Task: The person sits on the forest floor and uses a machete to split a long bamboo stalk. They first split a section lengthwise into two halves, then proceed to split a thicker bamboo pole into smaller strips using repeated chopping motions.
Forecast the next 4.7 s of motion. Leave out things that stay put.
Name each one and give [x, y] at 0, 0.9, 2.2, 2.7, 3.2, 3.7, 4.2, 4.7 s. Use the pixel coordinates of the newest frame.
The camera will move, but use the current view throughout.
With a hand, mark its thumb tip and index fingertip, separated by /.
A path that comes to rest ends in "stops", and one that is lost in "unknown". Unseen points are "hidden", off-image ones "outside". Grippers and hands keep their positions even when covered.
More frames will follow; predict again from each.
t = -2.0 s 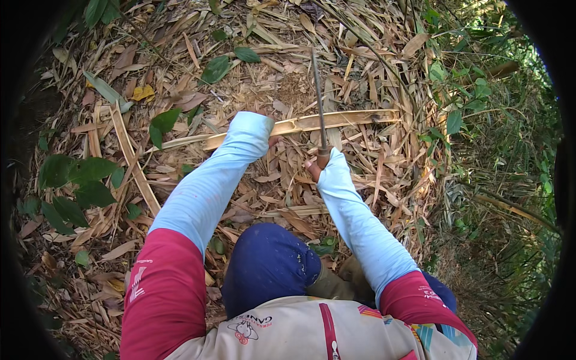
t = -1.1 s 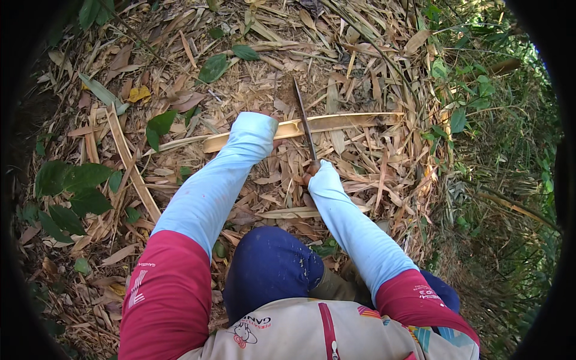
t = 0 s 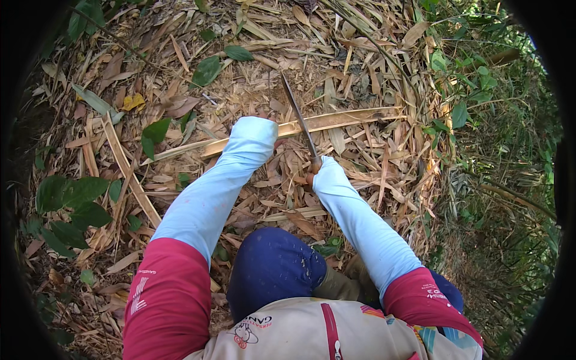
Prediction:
machete with wooden handle: [300, 119] [301, 120] [346, 64] [230, 83] [180, 35] [233, 40] [344, 26] [295, 28]
long split bamboo half: [299, 126] [301, 125] [290, 130] [238, 151] [218, 142] [238, 187] [223, 254] [224, 245]
thin bamboo sliver: hidden hidden hidden hidden hidden hidden [350, 258] [358, 248]
left hand: [281, 141]/[268, 131] [281, 143]/[268, 129] [259, 145]/[255, 128] [183, 144]/[187, 130] [51, 165]/[74, 93] [117, 119]/[204, 94] [56, 222]/[141, 153] [76, 214]/[161, 175]
right hand: [305, 171]/[311, 164] [307, 173]/[315, 165] [342, 129]/[355, 124] [280, 163]/[304, 139] [258, 180]/[284, 154] [272, 219]/[304, 181] [324, 213]/[353, 173] [336, 192]/[355, 169]

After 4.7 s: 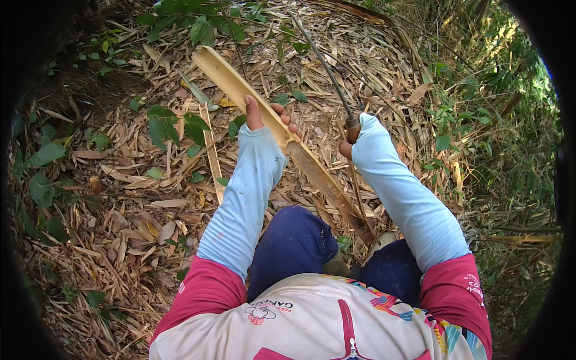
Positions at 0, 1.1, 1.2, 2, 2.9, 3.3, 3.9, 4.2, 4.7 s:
machete with wooden handle: [330, 76] [349, 86] [348, 89] [323, 163] [331, 174] [350, 162] [348, 126] [354, 132] [374, 138]
long split bamboo half: [290, 144] [283, 119] [280, 118] [268, 111] [279, 113] [284, 95] [217, 163] [205, 180] [195, 177]
thin bamboo sliver: [356, 189] [308, 137] [302, 135] [284, 124] [297, 112] [369, 122] [380, 148] [372, 146] [372, 146]
left hand: [241, 97]/[277, 108] [250, 84]/[259, 93] [247, 82]/[256, 91] [235, 58]/[246, 71] [249, 76]/[259, 87] [293, 77]/[289, 86] [141, 154]/[162, 143] [145, 192]/[161, 177] [147, 190]/[159, 178]
right hand: [343, 146]/[352, 136] [351, 147]/[361, 139] [352, 153]/[361, 145] [338, 201]/[346, 194] [341, 194]/[343, 192] [375, 184]/[375, 181] [356, 159]/[357, 158] [345, 158]/[356, 161] [348, 161]/[357, 167]

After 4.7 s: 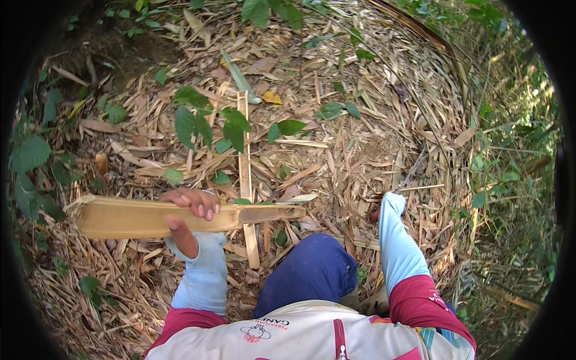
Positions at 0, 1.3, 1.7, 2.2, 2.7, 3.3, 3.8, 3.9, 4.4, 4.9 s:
machete with wooden handle: [410, 174] [405, 155] [403, 168] [405, 168] [271, 111] [367, 144] [406, 147] [400, 143] [366, 151] [383, 156]
long split bamboo half: [229, 216] [203, 234] [208, 249] [207, 248] [202, 273] [199, 205] [261, 160] [277, 154] [297, 159] [331, 169]
thin bamboo sliver: [419, 188] [419, 188] [419, 188] [394, 176] [231, 89] [207, 162] hidden hidden hidden hidden
left hand: [164, 228]/[179, 205] [180, 232]/[185, 214] [175, 252]/[178, 237] [179, 254]/[182, 235] [193, 286]/[193, 267] [137, 198]/[158, 185] [171, 152]/[197, 145] [185, 143]/[213, 139] [203, 158]/[233, 151] [220, 129]/[239, 124]
right hand: [379, 191]/[386, 198] [375, 180]/[385, 184] [381, 193]/[387, 199] [372, 187]/[376, 189] [265, 172]/[277, 158] [364, 223]/[378, 208] [386, 231]/[394, 214] [383, 227]/[391, 211] [363, 240]/[366, 224] [379, 241]/[380, 227]

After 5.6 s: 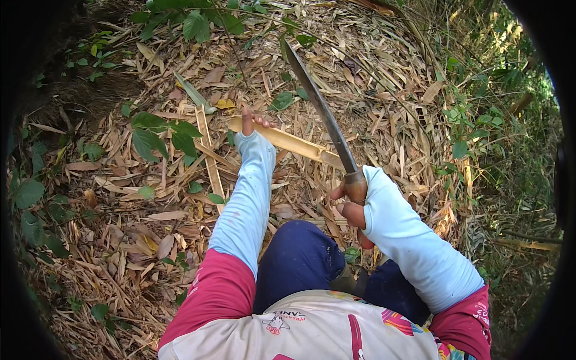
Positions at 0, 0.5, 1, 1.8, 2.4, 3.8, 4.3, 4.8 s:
machete with wooden handle: [328, 117] [329, 115] [335, 124] stops
long split bamboo half: [320, 155] [261, 139] [266, 149] [247, 144] [264, 136] [264, 143] [264, 145] [271, 145]
left hand: [237, 107]/[249, 115] [123, 103]/[186, 63] [142, 84]/[192, 64] [133, 119]/[159, 112] [153, 172]/[175, 156] [145, 187]/[165, 168] stops
right hand: [346, 212]/[352, 198] [343, 196]/[348, 182] [346, 206]/[351, 187] [347, 211]/[349, 195] [349, 214]/[350, 197] [347, 217]/[350, 202] [348, 221]/[352, 197] [348, 221]/[352, 199]

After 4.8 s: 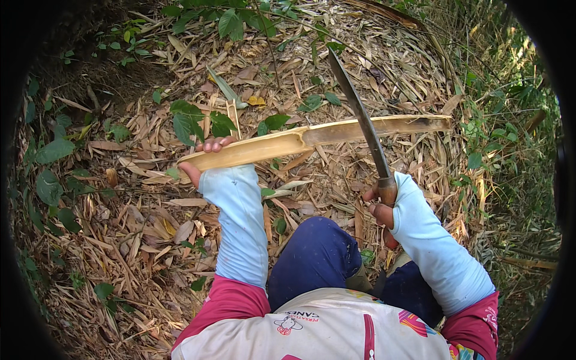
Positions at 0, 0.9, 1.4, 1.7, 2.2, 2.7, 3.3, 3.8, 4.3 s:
machete with wooden handle: [365, 124] [385, 123] [393, 123] [411, 124] [411, 124] [417, 122] [374, 130] [380, 128] [387, 117]
long split bamboo half: [306, 138] [330, 155] [337, 155] [343, 155] [343, 155] [346, 152] [319, 151] [306, 151] [301, 148]
left hand: [176, 167]/[200, 149] [195, 163]/[221, 148] [201, 159]/[226, 146] [206, 158]/[231, 146] [208, 161]/[232, 148] [224, 156]/[255, 142] [261, 128]/[276, 122] [250, 123]/[265, 117] [229, 137]/[249, 129]
right hand: [375, 212]/[378, 192] [373, 198]/[382, 181] [376, 187]/[385, 173] [387, 177]/[396, 168] [387, 177]/[395, 165] [388, 175]/[397, 161] [366, 199]/[374, 180] [369, 197]/[379, 179] [371, 195]/[380, 176]

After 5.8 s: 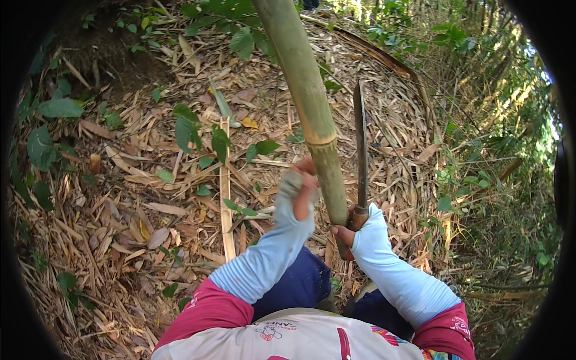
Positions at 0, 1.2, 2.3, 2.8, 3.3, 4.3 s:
machete with wooden handle: [362, 162] [320, 218] [269, 186] [344, 185] [306, 200] [297, 203]
long split bamboo half: [321, 141] [301, 245] [285, 226] [337, 202] [335, 209] [330, 210]
left hand: [301, 174]/[310, 160] [299, 250]/[302, 257] [296, 254]/[273, 214] [313, 233]/[309, 224] [318, 249]/[311, 243] [310, 252]/[305, 245]
right hand: [334, 231]/[352, 215] [345, 253]/[352, 244] [303, 225]/[301, 209] [346, 229]/[352, 223] [333, 243]/[332, 232] [330, 241]/[329, 231]

